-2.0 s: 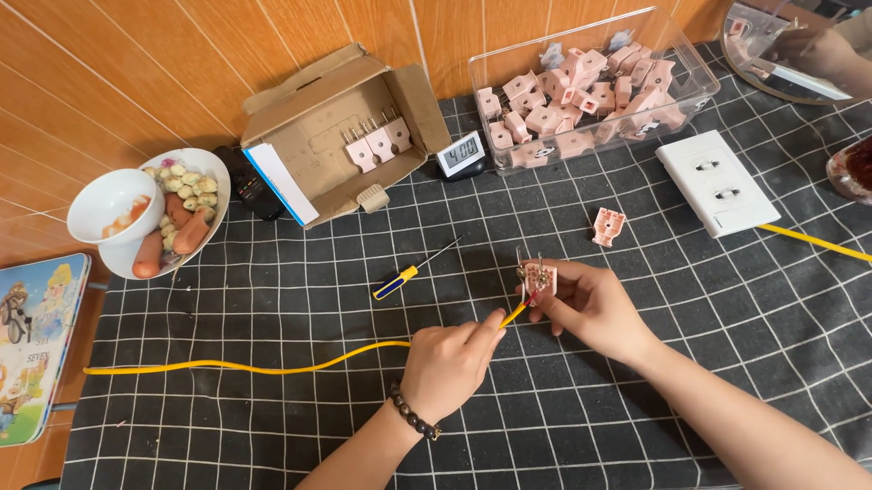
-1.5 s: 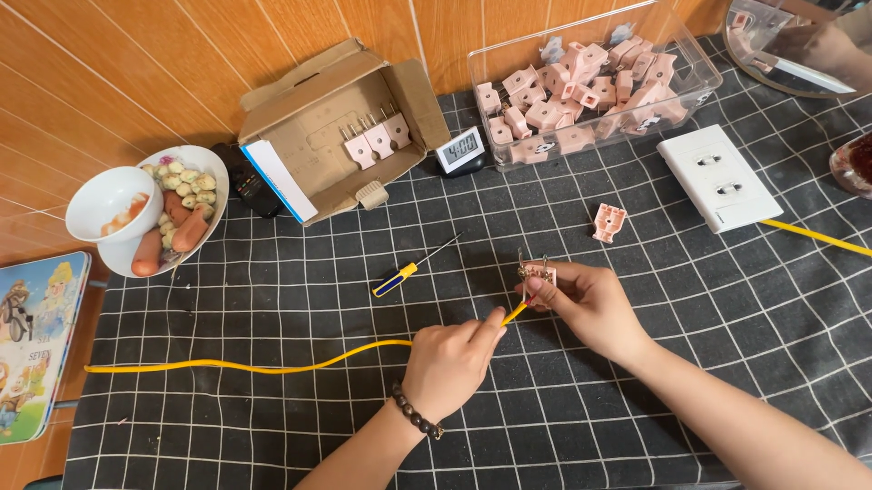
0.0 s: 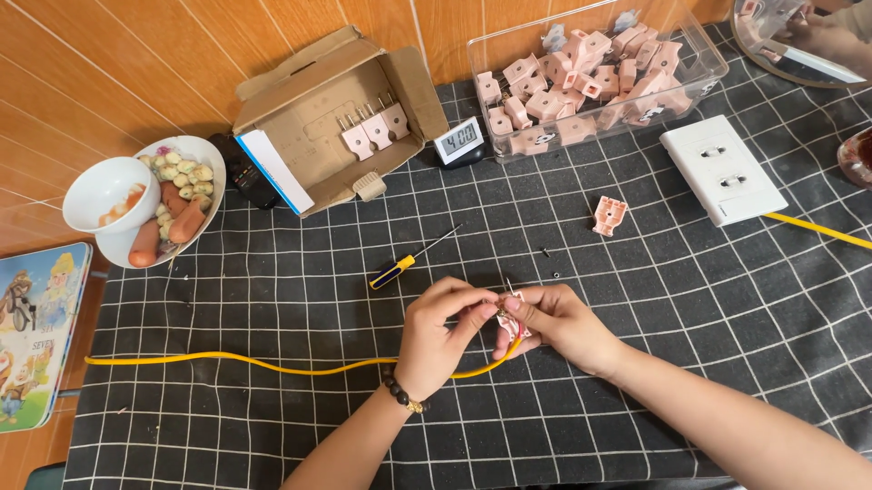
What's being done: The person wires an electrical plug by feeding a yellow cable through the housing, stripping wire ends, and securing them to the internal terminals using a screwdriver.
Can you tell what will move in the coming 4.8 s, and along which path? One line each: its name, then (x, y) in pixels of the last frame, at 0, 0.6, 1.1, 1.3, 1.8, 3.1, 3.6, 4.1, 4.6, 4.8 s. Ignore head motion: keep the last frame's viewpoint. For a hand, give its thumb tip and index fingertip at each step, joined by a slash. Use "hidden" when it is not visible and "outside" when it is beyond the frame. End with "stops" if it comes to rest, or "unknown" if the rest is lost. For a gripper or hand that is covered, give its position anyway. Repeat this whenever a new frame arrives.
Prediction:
pink plug body with metal prongs: (512, 316) (507, 314) (507, 326) (506, 310) (525, 293) (517, 310) (517, 302) (507, 347) (492, 389) (487, 404)
pink plug cover half: (609, 215) (609, 215) (574, 214) (561, 214) (452, 287) (510, 310) (509, 302) (505, 347) (496, 381) (490, 397)
yellow cable: (311, 373) (307, 374) (304, 378) (307, 373) (302, 351) (301, 372) (301, 371) (294, 378) (288, 381) (284, 382)
left hand: (491, 301)/(496, 296) (502, 295)/(498, 268) (601, 229)/(629, 221) (562, 231)/(574, 203) (479, 319)/(474, 297) (511, 331)/(519, 303) (506, 326)/(517, 299) (499, 259)/(507, 242) (509, 320)/(513, 315) (488, 308)/(487, 290)
right hand: (503, 299)/(481, 308) (497, 311)/(483, 318) (496, 312)/(482, 315) (499, 302)/(483, 314) (521, 284)/(503, 281) (506, 304)/(491, 301) (515, 313)/(488, 291) (493, 366)/(482, 344) (488, 410)/(472, 380) (482, 419)/(465, 396)

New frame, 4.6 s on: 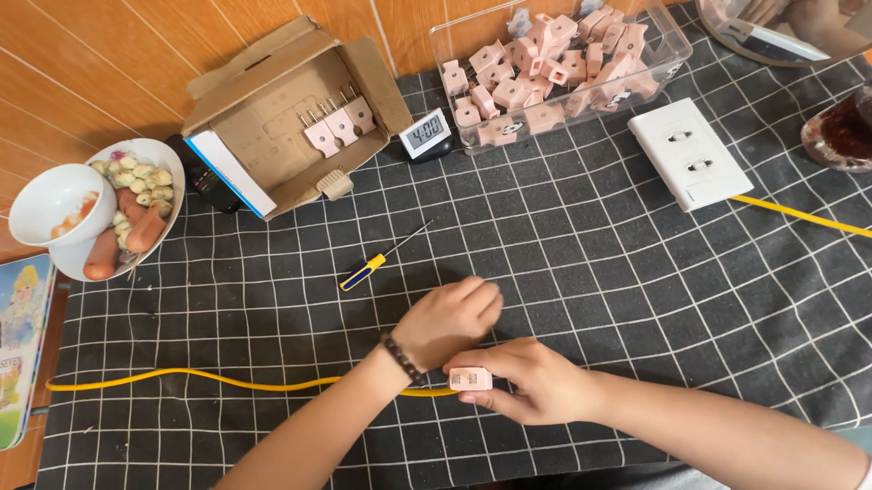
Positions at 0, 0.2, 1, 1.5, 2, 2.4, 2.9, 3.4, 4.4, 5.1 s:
pink plug body with metal prongs: (470, 381) (466, 396) (487, 301) (465, 281) (466, 281) (482, 293) (476, 280) (500, 258) (514, 241) (512, 238)
pink plug cover half: (470, 374) (465, 391) (480, 306) (467, 283) (468, 283) (484, 295) (474, 285) (498, 262) (506, 246) (504, 243)
yellow cable: (259, 387) (255, 388) (267, 377) (268, 373) (269, 368) (271, 362) (269, 363) (276, 353) (279, 330) (281, 328)
yellow and blue screwdriver: (377, 260) (377, 260) (377, 260) (377, 260) (377, 260) (377, 260) (377, 260) (382, 258) (432, 283) (448, 286)
small metal nut: (532, 265) (532, 265) (482, 314) hidden hidden hidden hidden hidden hidden hidden
left hand: (488, 310)/(492, 305) (468, 300)/(466, 281) (474, 317)/(471, 315) (465, 289)/(462, 254) (466, 285)/(462, 258) (479, 298)/(477, 271) (477, 293)/(471, 267) (372, 275)/(376, 244) (431, 281)/(431, 285) (455, 300)/(458, 304)
right hand: (467, 402)/(450, 373) (461, 412)/(444, 390) (473, 328)/(471, 273) (485, 316)/(480, 255) (488, 290)/(489, 288) (487, 281)/(475, 287) (474, 306)/(477, 284) (489, 283)/(499, 273) (504, 266)/(522, 249) (500, 263)/(520, 246)

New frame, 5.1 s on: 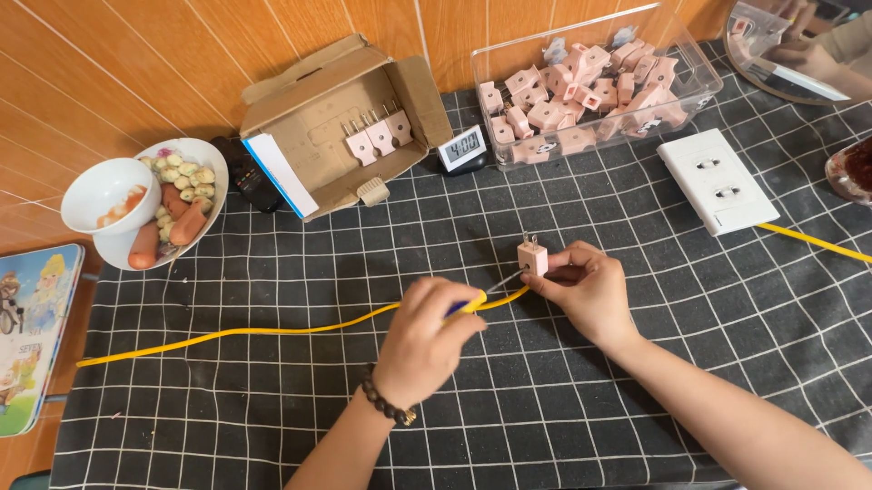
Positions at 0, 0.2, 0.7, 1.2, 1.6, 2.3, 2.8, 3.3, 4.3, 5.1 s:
pink plug body with metal prongs: (534, 257) (533, 257) (534, 257) (534, 257) (533, 256) (537, 256) (534, 257) (534, 260) (516, 335) (475, 314)
pink plug cover half: (529, 261) (529, 261) (529, 261) (529, 261) (527, 260) (532, 260) (530, 262) (530, 263) (517, 338) (475, 317)
yellow cable: (305, 331) (303, 330) (306, 329) (307, 331) (304, 330) (305, 327) (305, 327) (306, 323) (301, 380) (288, 370)
yellow and blue screwdriver: (476, 299) (467, 291) (479, 294) (473, 291) (480, 296) (475, 291) (467, 287) (463, 290) (419, 281) (419, 281)
white socket box with yellow lead: (717, 181) (717, 181) (717, 181) (717, 181) (717, 181) (717, 181) (717, 181) (717, 181) (717, 181) (512, 317)
left hand: (480, 313)/(483, 318) (462, 296)/(459, 284) (489, 314)/(485, 281) (470, 301)/(473, 284) (482, 309)/(486, 305) (474, 303)/(475, 291) (458, 292)/(473, 277) (458, 296)/(472, 279) (510, 346)/(519, 318) (479, 322)/(473, 298)
right hand: (522, 281)/(541, 265) (523, 281)/(540, 265) (525, 280)/(541, 266) (523, 279)/(540, 266) (524, 278)/(536, 270) (523, 278)/(547, 265) (522, 281)/(544, 267) (521, 280)/(546, 268) (522, 327)/(517, 325) (521, 353)/(505, 290)

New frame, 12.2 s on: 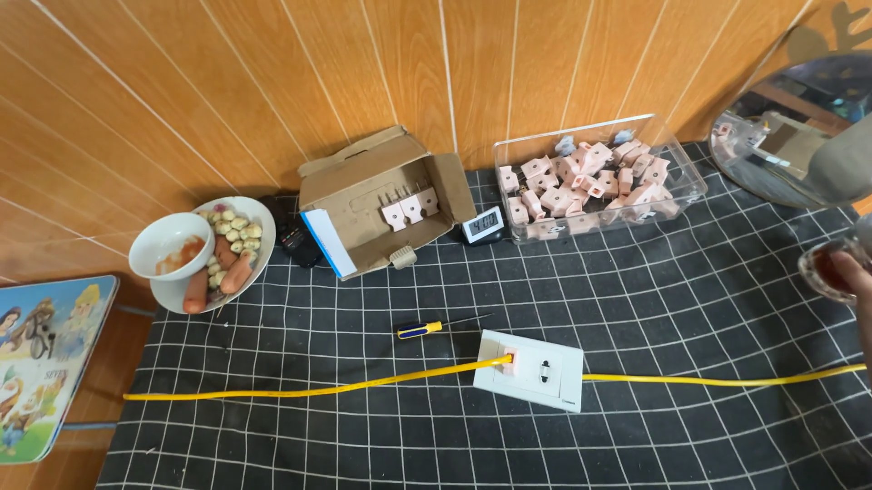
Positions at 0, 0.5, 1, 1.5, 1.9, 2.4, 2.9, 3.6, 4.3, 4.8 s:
yellow and blue screwdriver: (433, 327) (433, 327) (433, 327) (433, 327) (444, 325) (436, 295) stops
white socket box with yellow lead: (529, 370) (529, 370) (529, 370) (521, 344) (529, 347) (537, 338) stops

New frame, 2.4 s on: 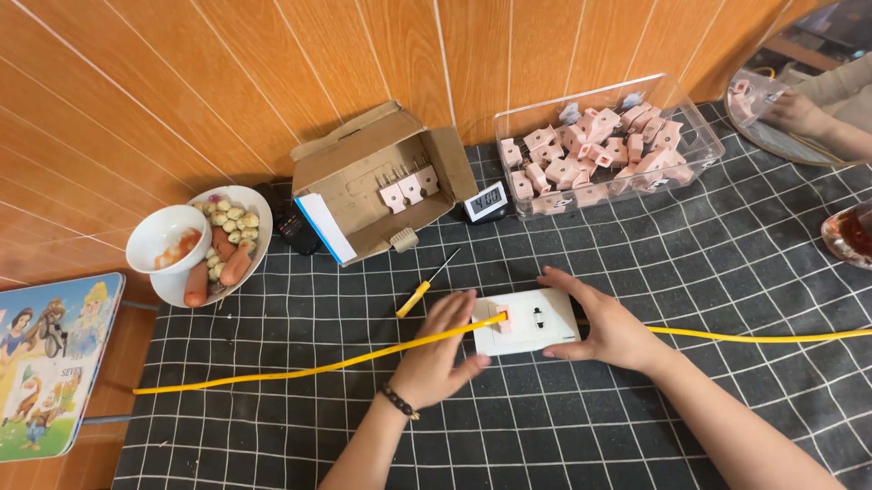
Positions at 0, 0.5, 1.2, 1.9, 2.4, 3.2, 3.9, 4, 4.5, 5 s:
left hand: (486, 354)/(476, 299) (508, 359)/(496, 283) (507, 348)/(497, 286) stops
right hand: (546, 359)/(547, 274) (541, 357)/(542, 275) (544, 354)/(547, 259) (544, 356)/(546, 261) (543, 355)/(547, 258) stops

